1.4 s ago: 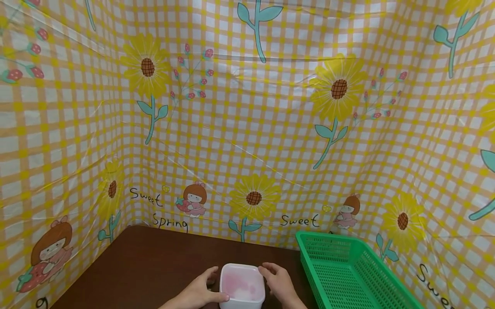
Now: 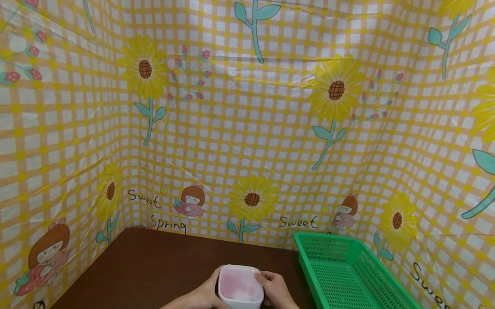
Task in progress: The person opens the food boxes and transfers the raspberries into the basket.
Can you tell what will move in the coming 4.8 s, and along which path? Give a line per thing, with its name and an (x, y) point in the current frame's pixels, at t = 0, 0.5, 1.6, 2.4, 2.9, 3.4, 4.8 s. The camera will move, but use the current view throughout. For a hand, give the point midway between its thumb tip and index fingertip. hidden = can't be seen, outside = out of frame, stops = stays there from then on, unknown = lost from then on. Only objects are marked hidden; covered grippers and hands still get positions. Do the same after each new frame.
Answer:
right hand: (267, 272) (267, 272) (269, 271) (270, 270) (270, 267) (270, 265) (273, 260)

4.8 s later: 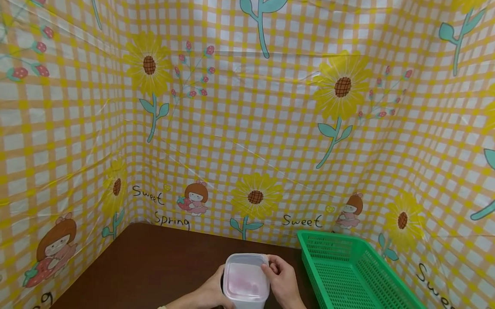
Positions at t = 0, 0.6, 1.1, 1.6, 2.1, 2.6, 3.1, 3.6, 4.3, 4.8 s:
translucent plastic lid: (247, 276) (246, 274) (254, 251) (252, 244) (248, 251) (247, 252) stops
right hand: (276, 259) (277, 254) (282, 241) (277, 238) (272, 248) (272, 258) (274, 264) (274, 264) (270, 255) (264, 254)

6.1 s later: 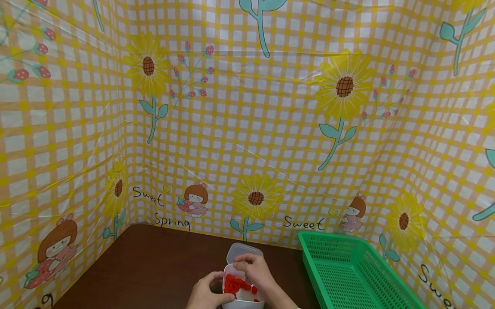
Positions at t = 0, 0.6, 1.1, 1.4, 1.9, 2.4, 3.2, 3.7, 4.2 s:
right hand: (247, 261) (244, 265) (244, 269) (244, 272) (243, 273) (243, 277) stops

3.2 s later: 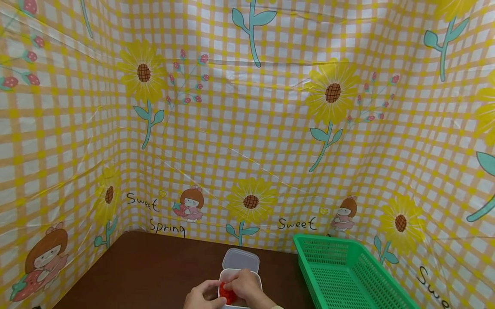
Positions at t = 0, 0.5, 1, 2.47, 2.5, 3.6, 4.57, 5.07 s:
red raspberry: hidden hidden hidden (230, 272) (230, 271) (274, 246) (312, 248) (325, 257)
right hand: (239, 286) (240, 285) (240, 284) (247, 271) (248, 270) (288, 244) (333, 246) (344, 257)

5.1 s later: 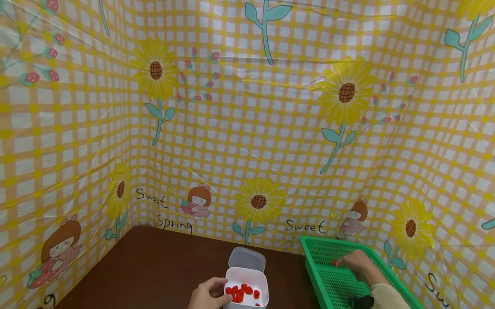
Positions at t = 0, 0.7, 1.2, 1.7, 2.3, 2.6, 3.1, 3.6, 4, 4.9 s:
red raspberry: (335, 263) (323, 277) stops
right hand: (353, 262) (358, 273) (344, 262) (322, 247) (299, 246) (288, 251) (276, 259) (265, 268) (259, 275) (245, 290)

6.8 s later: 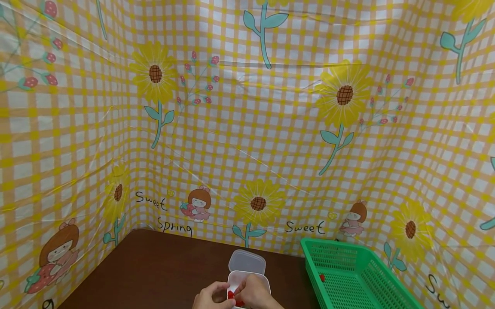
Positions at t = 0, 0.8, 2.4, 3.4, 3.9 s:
red raspberry: hidden hidden hidden (256, 263) (273, 252)
right hand: (248, 297) (251, 297) (249, 287) (267, 261) (284, 250)

